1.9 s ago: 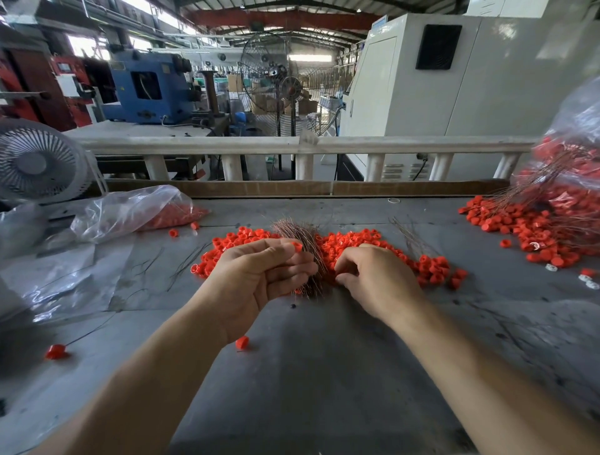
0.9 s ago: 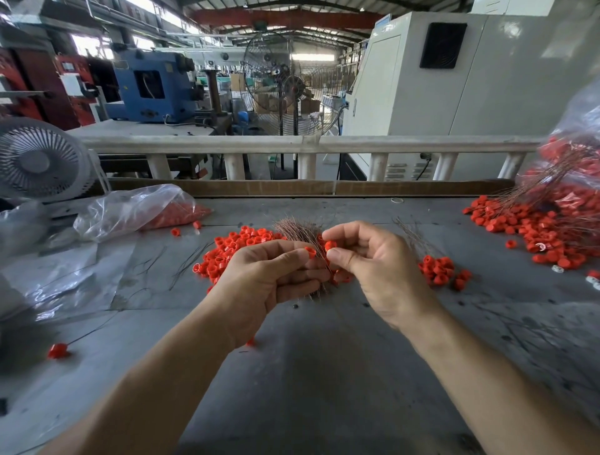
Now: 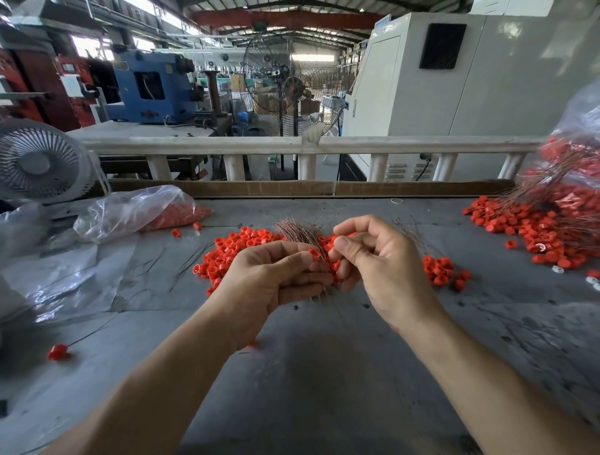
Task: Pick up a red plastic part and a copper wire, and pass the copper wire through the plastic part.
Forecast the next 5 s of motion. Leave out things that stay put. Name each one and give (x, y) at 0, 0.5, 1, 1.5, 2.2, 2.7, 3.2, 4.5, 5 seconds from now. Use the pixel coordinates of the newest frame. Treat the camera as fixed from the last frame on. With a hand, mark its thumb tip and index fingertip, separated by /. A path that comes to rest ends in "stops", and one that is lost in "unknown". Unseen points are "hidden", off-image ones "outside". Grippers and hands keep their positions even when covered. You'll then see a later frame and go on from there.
small red plastic insert: (334, 239) (326, 243) (318, 251) (316, 253) (315, 253) (319, 251) (317, 252) hidden hidden
left hand: (310, 257)/(316, 253) (311, 258)/(318, 253) (312, 259)/(319, 254) (310, 260)/(316, 253) (306, 257)/(316, 256) (307, 253)/(323, 255) (307, 254)/(317, 251) (289, 259)/(299, 261) (288, 271)/(276, 294)
right hand: (337, 241)/(333, 237) (334, 242)/(324, 235) (320, 254)/(317, 248) (320, 258)/(315, 249) (317, 264)/(310, 250) (319, 255)/(320, 253) (316, 253)/(312, 248) (417, 244)/(424, 245) (335, 267)/(336, 271)

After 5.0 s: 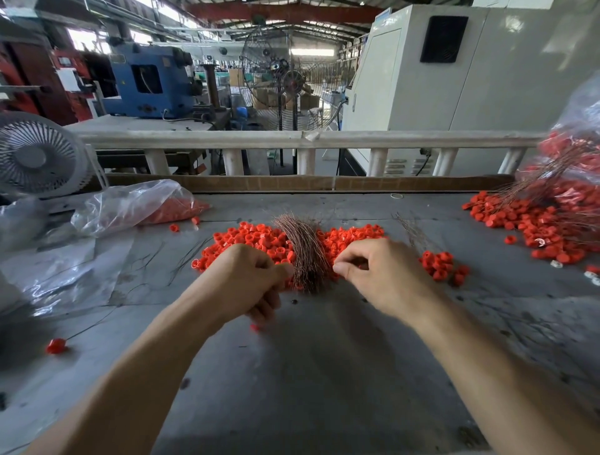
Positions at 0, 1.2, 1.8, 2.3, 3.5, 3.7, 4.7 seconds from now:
red plastic cap: (256, 326) hidden hidden (291, 249) (323, 247) (322, 248) (317, 241)
left hand: (288, 266)/(275, 290) (260, 274)/(257, 270) (261, 275)/(258, 268) (287, 257)/(291, 243) (309, 256)/(322, 238) (309, 257)/(316, 242) (299, 245)/(311, 240)
right hand: (335, 263)/(336, 267) (326, 251)/(325, 252) (396, 198)/(386, 193) (373, 226)/(369, 213) (320, 253)/(320, 256) (320, 254)/(321, 257) (315, 250)/(318, 262)

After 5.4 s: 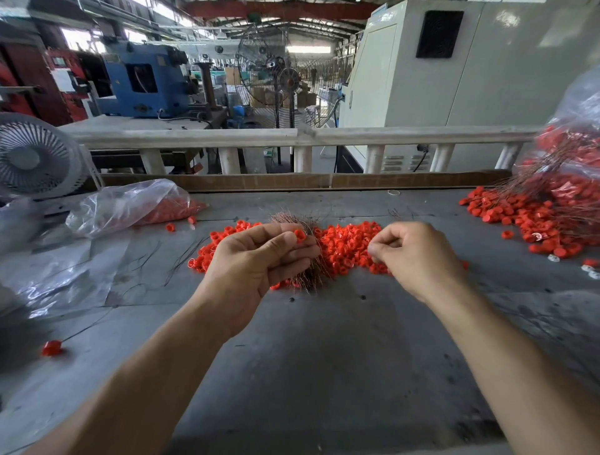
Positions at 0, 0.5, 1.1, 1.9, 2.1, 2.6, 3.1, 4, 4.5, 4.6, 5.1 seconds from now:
small red plastic insert: hidden hidden (338, 230) (339, 284) (338, 292) stops
left hand: (292, 238)/(300, 232) (293, 240)/(302, 234) (294, 240)/(303, 237) (295, 240)/(303, 236) (296, 242)/(304, 238) (299, 244)/(308, 240) stops
right hand: (370, 246)/(370, 251) (345, 260)/(348, 260) (341, 234)/(338, 233) (332, 274)/(338, 275) (343, 261)/(345, 268) (337, 264)/(342, 264) (341, 267)/(344, 271) (322, 240)/(320, 234) (316, 245)/(313, 241) stops

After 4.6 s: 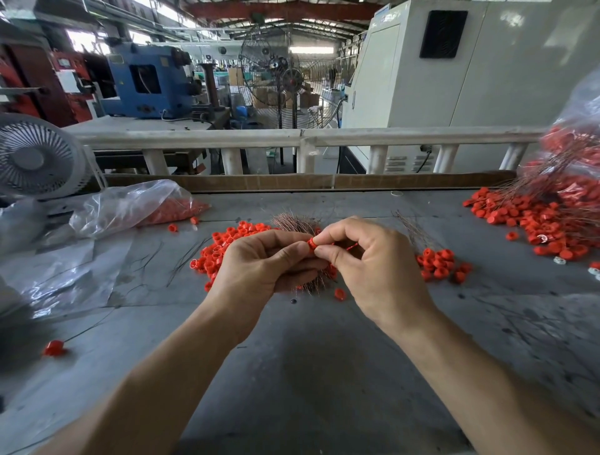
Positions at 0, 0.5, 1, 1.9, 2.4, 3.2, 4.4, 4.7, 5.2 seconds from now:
red plastic cap: (310, 244) (310, 244) (312, 248) (308, 244) (309, 245) (313, 265) hidden hidden hidden
small red plastic insert: (313, 242) (311, 243) (314, 248) (310, 243) (311, 245) (315, 265) hidden hidden hidden
left hand: (304, 248)/(311, 241) (304, 247)/(309, 242) (305, 252)/(313, 250) (298, 247)/(306, 243) (292, 239)/(298, 235) (265, 236)/(276, 243) (270, 239)/(279, 244) (271, 241)/(280, 246) (273, 251)/(280, 252)
right hand: (317, 249)/(315, 244) (314, 249)/(312, 245) (313, 255)/(317, 250) (310, 249)/(306, 236) (308, 249)/(304, 238) (312, 269)/(304, 263) (448, 240)/(442, 236) (450, 248)/(444, 240) (406, 230)/(405, 227)

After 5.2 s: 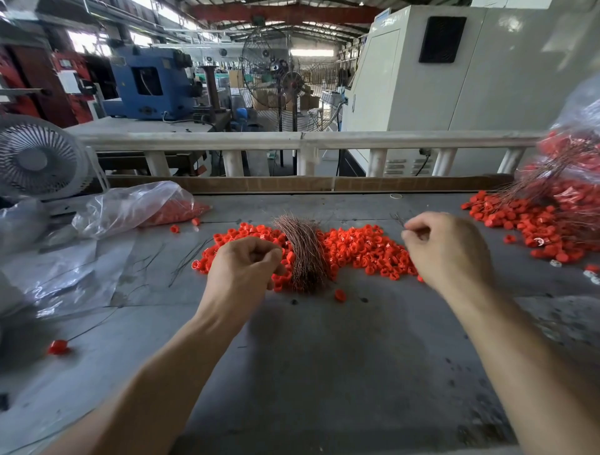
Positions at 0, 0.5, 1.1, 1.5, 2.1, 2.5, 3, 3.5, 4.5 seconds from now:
red plastic cap: hidden hidden hidden hidden (284, 255) (300, 249) (305, 246) stops
thin copper wire: hidden hidden hidden (314, 233) (323, 239) (329, 243) (314, 250) stops
left hand: (275, 252)/(281, 253) (291, 272)/(290, 276) (277, 277)/(271, 272) (284, 275)/(269, 272) (285, 259)/(291, 247) (299, 260)/(306, 243) (302, 257)/(310, 240) (302, 261)/(304, 245) (300, 255)/(304, 243)
right hand: (405, 232)/(404, 229) (305, 273)/(307, 260) (309, 260)/(310, 262) (322, 232)/(323, 234) (394, 221)/(386, 211) (343, 246)/(332, 241) (325, 254)/(317, 250) (322, 253)/(315, 254) (319, 253)/(316, 261)

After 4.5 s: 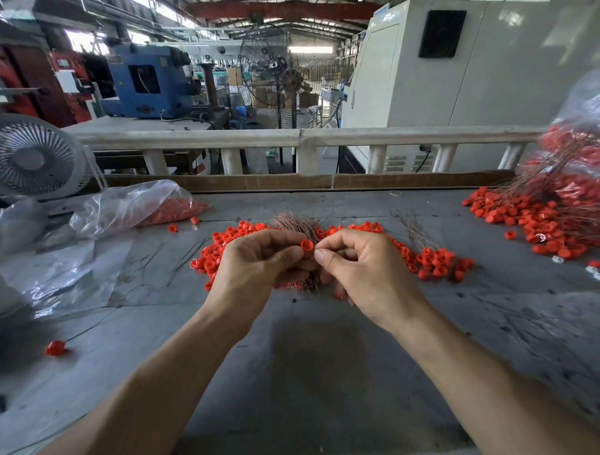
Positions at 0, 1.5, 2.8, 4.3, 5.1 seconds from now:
right hand: (318, 252)/(315, 259) (329, 251)/(317, 241) (331, 259)/(339, 262) (321, 240)/(317, 235) (316, 245)/(318, 243)

